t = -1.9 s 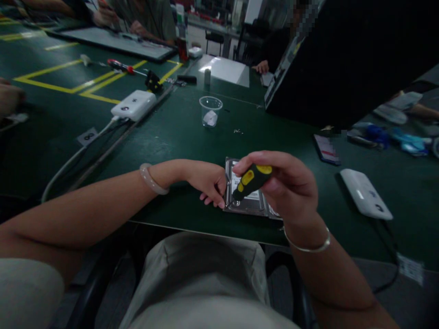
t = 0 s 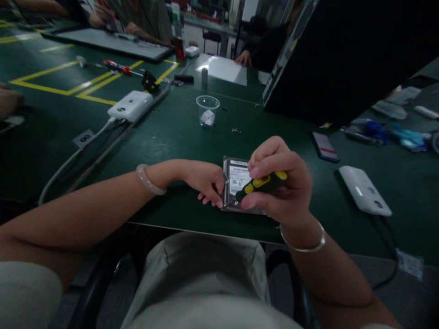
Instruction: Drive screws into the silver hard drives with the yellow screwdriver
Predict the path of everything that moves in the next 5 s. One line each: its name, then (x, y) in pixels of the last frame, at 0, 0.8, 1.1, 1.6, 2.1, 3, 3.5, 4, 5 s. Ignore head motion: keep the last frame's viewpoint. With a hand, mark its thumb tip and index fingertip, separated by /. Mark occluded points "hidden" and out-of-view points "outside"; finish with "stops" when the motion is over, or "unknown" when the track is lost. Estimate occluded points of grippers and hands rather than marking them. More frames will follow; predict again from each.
yellow and black screwdriver: (255, 186) (298, 169) (325, 139) (314, 149) (319, 151) (310, 147) (308, 149) (306, 150) (303, 151)
left hand: (222, 209)/(214, 208) (234, 208)/(225, 208) (232, 208)/(229, 209) (261, 179)/(255, 179) (248, 129)/(248, 122) (247, 123)/(248, 123) (250, 134)/(250, 136) (254, 135)/(252, 138) (271, 145)/(270, 150)
right hand: (237, 203)/(251, 180) (307, 156)/(300, 144) (362, 112)/(355, 110) (331, 131)/(331, 130) (330, 140)/(331, 139) (319, 136)/(320, 135) (317, 137)/(318, 137) (315, 138)/(315, 139) (312, 139)/(312, 138)

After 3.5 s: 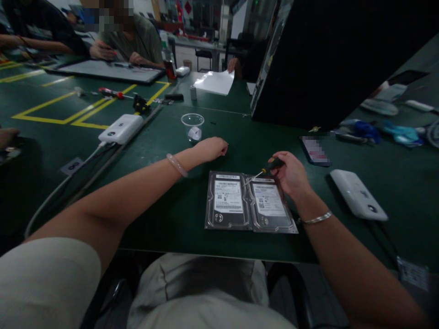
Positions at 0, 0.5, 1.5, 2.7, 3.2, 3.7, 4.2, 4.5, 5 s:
yellow and black screwdriver: (270, 167) (269, 168) (266, 169) (280, 159) (289, 159) (286, 160) (284, 160) (268, 144) (261, 141)
left hand: (221, 154)/(222, 155) (222, 156)/(222, 158) (233, 167)/(234, 170) (236, 170)/(238, 170) (238, 170)/(242, 169) (239, 172)/(243, 169) (239, 172)/(242, 171) (241, 168)/(242, 168) (243, 173)/(245, 172)
right hand: (277, 155)/(277, 156) (276, 157)/(275, 157) (273, 158)/(272, 157) (296, 148)/(295, 147) (312, 151)/(310, 147) (308, 154)/(305, 147) (307, 155)/(299, 150) (277, 137)/(270, 136) (266, 129)/(263, 131)

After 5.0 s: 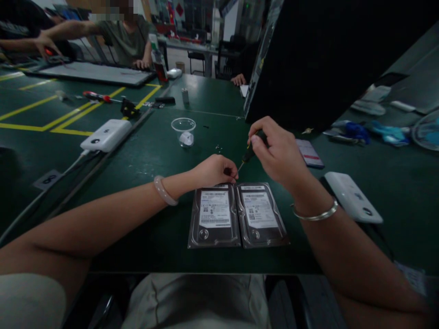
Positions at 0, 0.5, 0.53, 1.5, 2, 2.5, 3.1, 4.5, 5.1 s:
yellow and black screwdriver: (250, 152) (246, 154) (246, 154) (243, 157) (247, 155) (242, 153) (245, 152) (240, 156) (242, 156)
left hand: (234, 182)/(236, 181) (234, 183)/(236, 181) (234, 183)/(236, 181) (230, 181)/(236, 183) (228, 180)/(234, 182) (226, 180)/(229, 183) (223, 182)/(230, 186) (216, 183)/(220, 183) (217, 183)/(219, 183)
right hand: (254, 139)/(251, 141) (250, 142)/(247, 144) (250, 142)/(247, 144) (243, 146)/(240, 146) (240, 149)/(245, 145) (242, 143)/(226, 133) (249, 142)/(233, 142) (231, 147)/(226, 140) (231, 145)/(234, 146)

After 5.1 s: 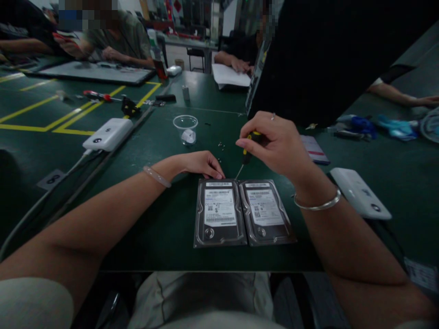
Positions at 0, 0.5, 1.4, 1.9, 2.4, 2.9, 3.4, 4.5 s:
right hand: (236, 141)/(238, 142) (249, 141)/(230, 131) (244, 133)/(229, 129) (233, 140)/(237, 142) (238, 137)/(237, 140) (246, 149)/(225, 125) (252, 141)/(232, 134) (238, 135)/(249, 137)

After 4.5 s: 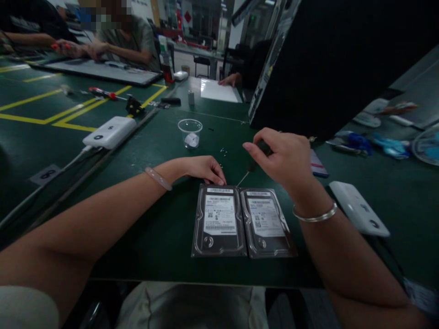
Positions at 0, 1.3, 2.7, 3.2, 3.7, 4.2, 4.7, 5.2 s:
right hand: (244, 143)/(254, 146) (242, 145)/(250, 154) (266, 150)/(247, 153) (257, 148)/(248, 144) (261, 154)/(255, 142) (249, 140)/(239, 148) (246, 140)/(249, 150) (258, 154)/(256, 144)

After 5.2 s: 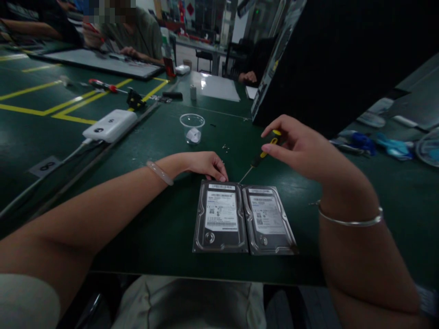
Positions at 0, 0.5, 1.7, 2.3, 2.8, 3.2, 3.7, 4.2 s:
right hand: (262, 150)/(261, 139) (259, 135)/(253, 142) (267, 149)/(250, 141) (267, 145)/(258, 145) (257, 155)/(241, 147) (252, 140)/(254, 141) (260, 151)/(264, 144) (258, 149)/(261, 149)

